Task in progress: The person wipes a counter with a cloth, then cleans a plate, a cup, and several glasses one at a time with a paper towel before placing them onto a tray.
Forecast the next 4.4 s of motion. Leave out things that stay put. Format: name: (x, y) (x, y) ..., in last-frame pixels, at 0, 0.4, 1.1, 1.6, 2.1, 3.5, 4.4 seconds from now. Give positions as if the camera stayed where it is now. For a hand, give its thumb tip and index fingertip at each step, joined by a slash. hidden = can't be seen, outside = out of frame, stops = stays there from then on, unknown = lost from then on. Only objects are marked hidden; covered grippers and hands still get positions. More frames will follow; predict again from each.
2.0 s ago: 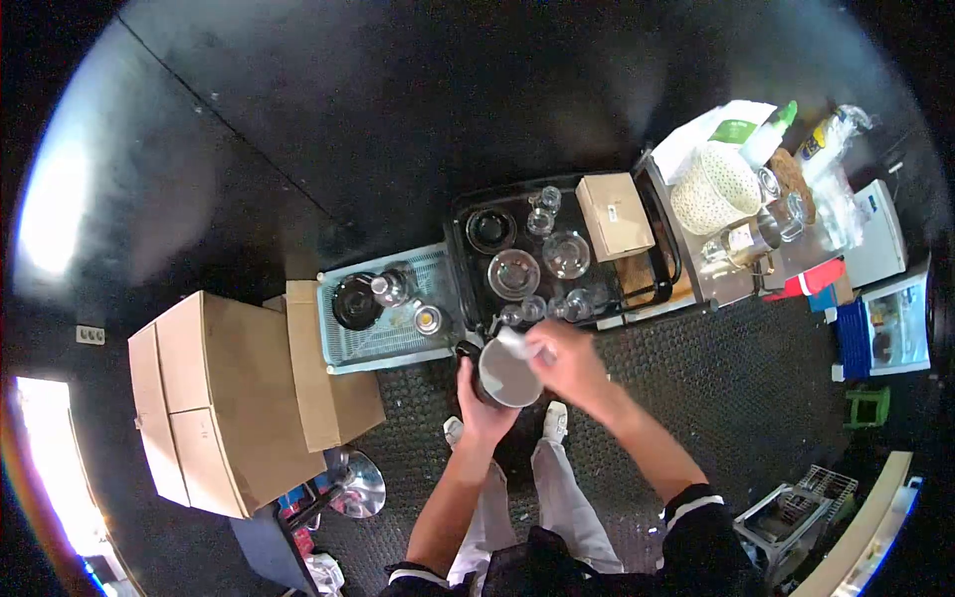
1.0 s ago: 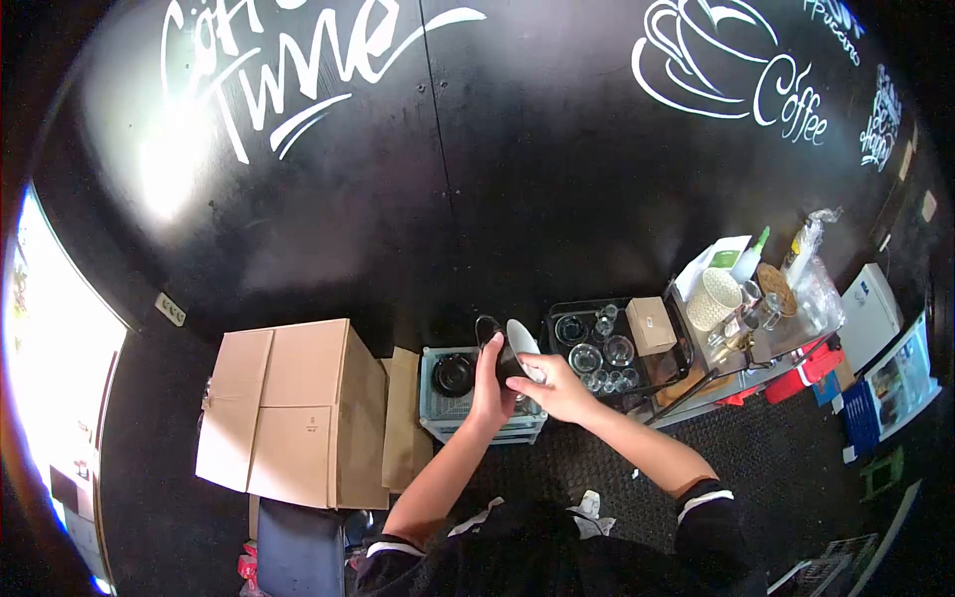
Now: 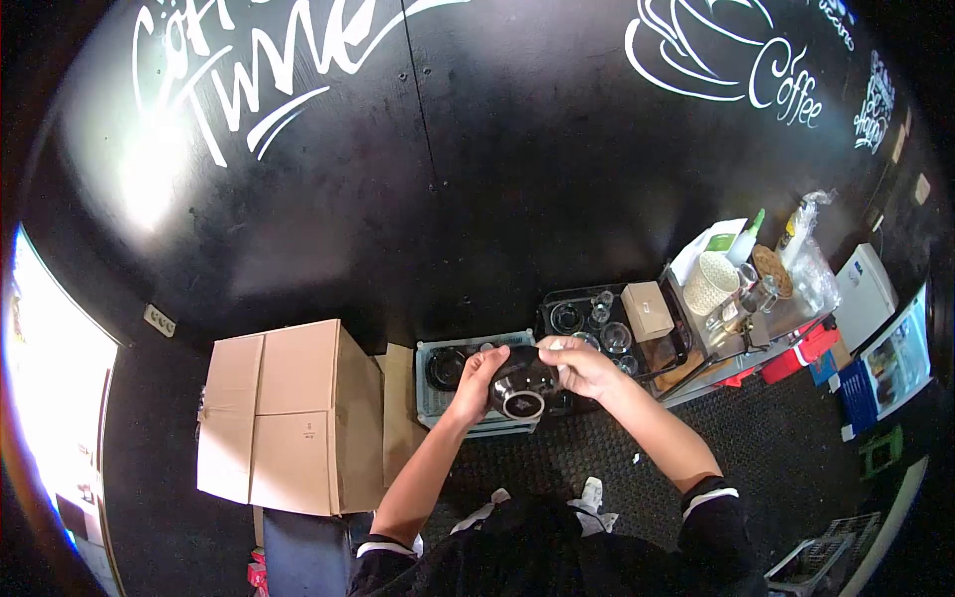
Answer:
black cup with white inside: (522, 384) (502, 381) (479, 378) (465, 396) (467, 402) (479, 386) (483, 387)
white paper towel: (555, 352) (526, 329) (492, 363) (478, 376) hidden hidden hidden
left hand: (509, 345)/(520, 363) (494, 344)/(514, 359) (454, 371)/(471, 368) (449, 400)/(459, 388) (449, 394)/(458, 390) (480, 385)/(470, 387) (479, 397)/(474, 396)
right hand: (542, 345)/(534, 346) (508, 356)/(501, 343) (489, 357)/(484, 352) (473, 392)/(460, 379) (487, 382)/(485, 378) (492, 397)/(493, 397) (489, 396)/(490, 391)

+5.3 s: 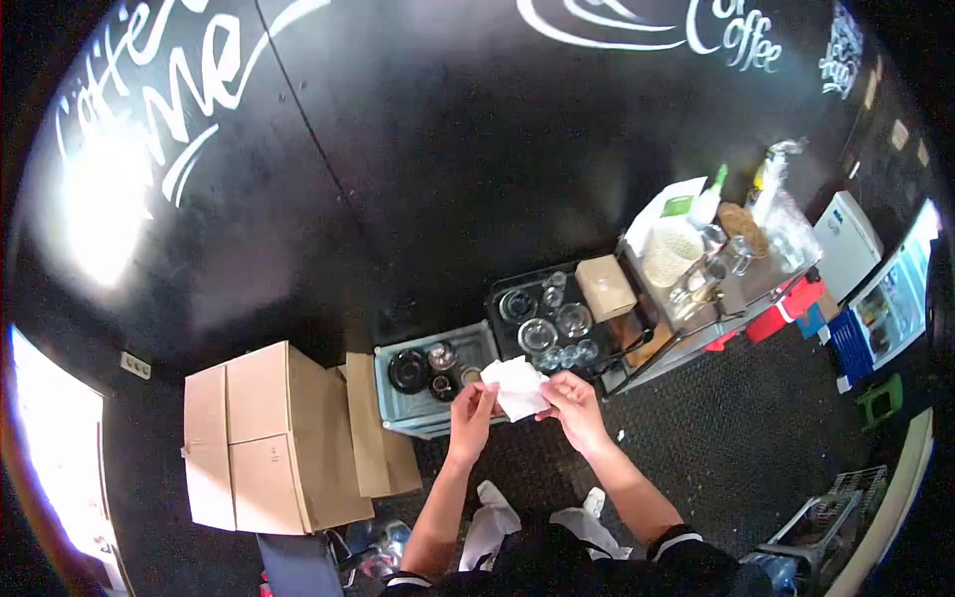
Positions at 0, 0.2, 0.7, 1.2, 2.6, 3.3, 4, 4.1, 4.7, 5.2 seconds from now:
white paper towel: (515, 387) (616, 389) (745, 423) (717, 384) (614, 335) (620, 352) (613, 339) (611, 319) (599, 284) (601, 303)
clear glass saucer: (537, 336) (537, 336) (537, 336) (537, 336) (539, 334) (536, 330) (545, 311) (552, 310) (594, 309) (605, 298)
left hand: (491, 382)/(495, 392) (590, 380)/(594, 392) (746, 402)/(745, 397) (715, 365)/(709, 367) (533, 326)/(524, 326) (527, 325)/(520, 318) (536, 304)/(533, 303) (544, 305)/(543, 301) (585, 294)/(588, 279) (576, 291)/(597, 276)
right hand: (545, 384)/(544, 388) (660, 385)/(658, 371) (753, 411)/(752, 413) (722, 373)/(717, 374) (617, 328)/(615, 331) (623, 345)/(619, 346) (617, 331)/(612, 331) (617, 314)/(612, 311) (608, 301)/(596, 276) (608, 326)/(592, 302)

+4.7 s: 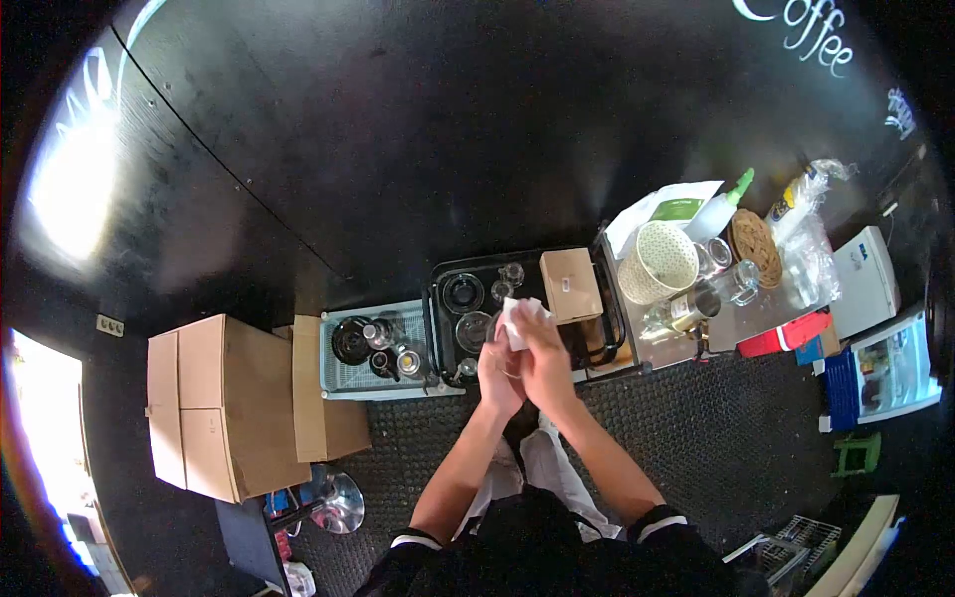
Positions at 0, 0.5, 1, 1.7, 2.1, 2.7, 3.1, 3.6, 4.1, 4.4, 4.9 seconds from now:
white paper towel: (522, 319) (511, 354) (554, 374) (568, 333) (567, 323) (576, 340) (603, 332) (615, 329) (612, 321) (609, 323) (572, 326)
clear glass saucer: (512, 349) (522, 343) (532, 368) (564, 346) (564, 342) (565, 347) (581, 341) (573, 295) stops
left hand: (496, 335)/(514, 306) (478, 334)/(516, 313) (501, 338)/(523, 348) (537, 344)/(555, 331) (547, 345)/(560, 335) (546, 331)/(563, 330) (565, 329)/(570, 335) (571, 285)/(575, 290) (567, 292)/(557, 289) (559, 297)/(555, 293) (482, 334)/(456, 321)
right hand: (533, 342)/(519, 310) (515, 385)/(497, 352) (554, 379)/(553, 366) (564, 369)/(555, 336) (569, 357)/(568, 318) (584, 368)/(569, 343) (607, 342)/(607, 334) (619, 335)/(617, 320) (618, 325)/(618, 316) (614, 323)/(613, 318) (578, 325)/(577, 320)

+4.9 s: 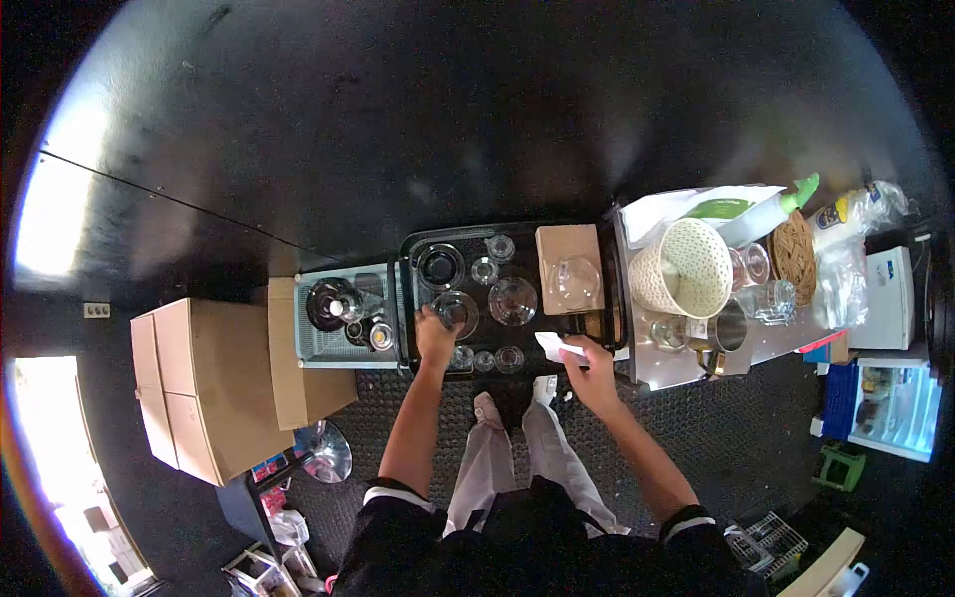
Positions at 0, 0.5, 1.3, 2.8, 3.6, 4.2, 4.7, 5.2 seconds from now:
white paper towel: (558, 348) (553, 365) (479, 383) (588, 422) (530, 435) (572, 389) (624, 348) (619, 337)
clear glass saucer: (454, 315) (461, 314) (460, 386) (492, 428) (499, 420) (539, 333) (572, 282) (571, 283)
left hand: (458, 321)/(428, 304) (454, 306)/(439, 309) (437, 374)/(458, 360) (435, 439)/(479, 417) (451, 437)/(496, 405) (515, 317)/(528, 312) (555, 267)/(559, 268) (559, 274)/(559, 274)
right hand: (566, 348)/(566, 339) (561, 366)/(562, 359) (505, 399)/(478, 371) (597, 418)/(597, 396) (534, 449)/(540, 422) (589, 391)/(582, 384) (642, 347)/(631, 345) (635, 335)/(625, 334)

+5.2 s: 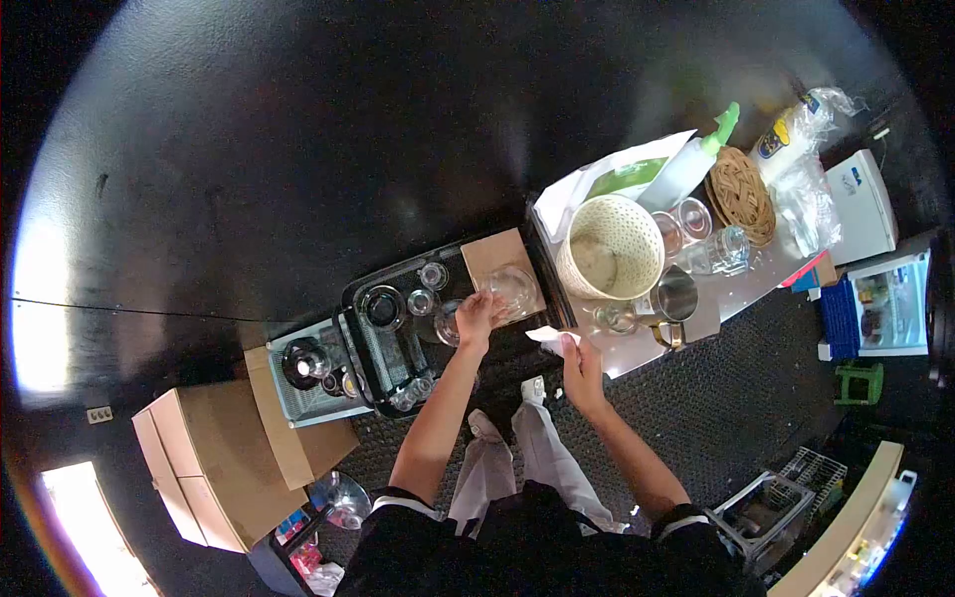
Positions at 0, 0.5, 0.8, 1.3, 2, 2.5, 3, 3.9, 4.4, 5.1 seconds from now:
white paper towel: (551, 339) (548, 342) (545, 343) (534, 334) (520, 342) (529, 343) (525, 354) (359, 491) (387, 510) (369, 521)
clear glass saucer: (451, 322) (451, 322) (451, 322) (451, 322) (457, 321) (459, 320) (453, 332) (376, 492) (371, 510) (346, 520)
left hand: (488, 287)/(490, 287) (490, 291)/(480, 289) (487, 297)/(481, 289) (480, 295)/(473, 286) (472, 338)/(430, 316) (470, 330)/(443, 322) (435, 327)/(447, 329) (340, 472)/(374, 461) (360, 474)/(344, 447) (279, 496)/(309, 440)
right hand: (566, 333)/(559, 333) (563, 337)/(556, 335) (559, 336)/(552, 336) (551, 326)/(544, 326) (532, 334)/(528, 334) (542, 332)/(536, 334) (532, 337)/(526, 334) (381, 509)/(336, 497) (384, 519)/(375, 492) (383, 541)/(346, 533)

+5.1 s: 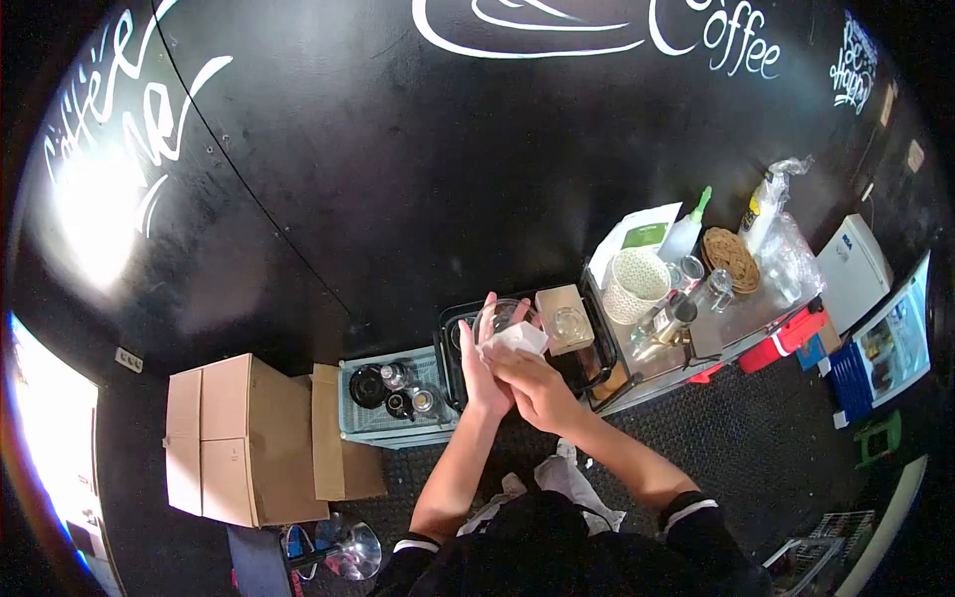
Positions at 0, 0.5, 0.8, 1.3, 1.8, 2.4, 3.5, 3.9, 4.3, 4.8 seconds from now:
white paper towel: (518, 342) (522, 352) (539, 341) (562, 351) (604, 340) (608, 339) (587, 334) (590, 337) (585, 346) (526, 318)
clear glass saucer: (507, 331) (512, 340) (529, 353) (556, 339) (574, 311) (571, 319) stops
clear glass saucer: hidden hidden hidden (525, 348) (525, 348) (525, 348) (528, 347) (529, 346) (529, 340) (525, 321)
left hand: (457, 320)/(491, 291) (465, 329)/(502, 305) (495, 333)/(523, 320) (536, 324)/(558, 315) (585, 317)/(565, 285) (586, 329)/(574, 294) (544, 362)/(526, 324) (544, 360)/(525, 328) (544, 347)/(521, 319) (494, 309)/(520, 296)
right hand: (514, 377)/(496, 355) (514, 391)/(501, 362) (525, 382)/(525, 341) (566, 356)/(560, 345) (612, 326)/(609, 325) (619, 328)/(612, 327) (587, 327)/(584, 324) (591, 330)/(588, 327) (587, 335)/(584, 334) (520, 342)/(507, 318)

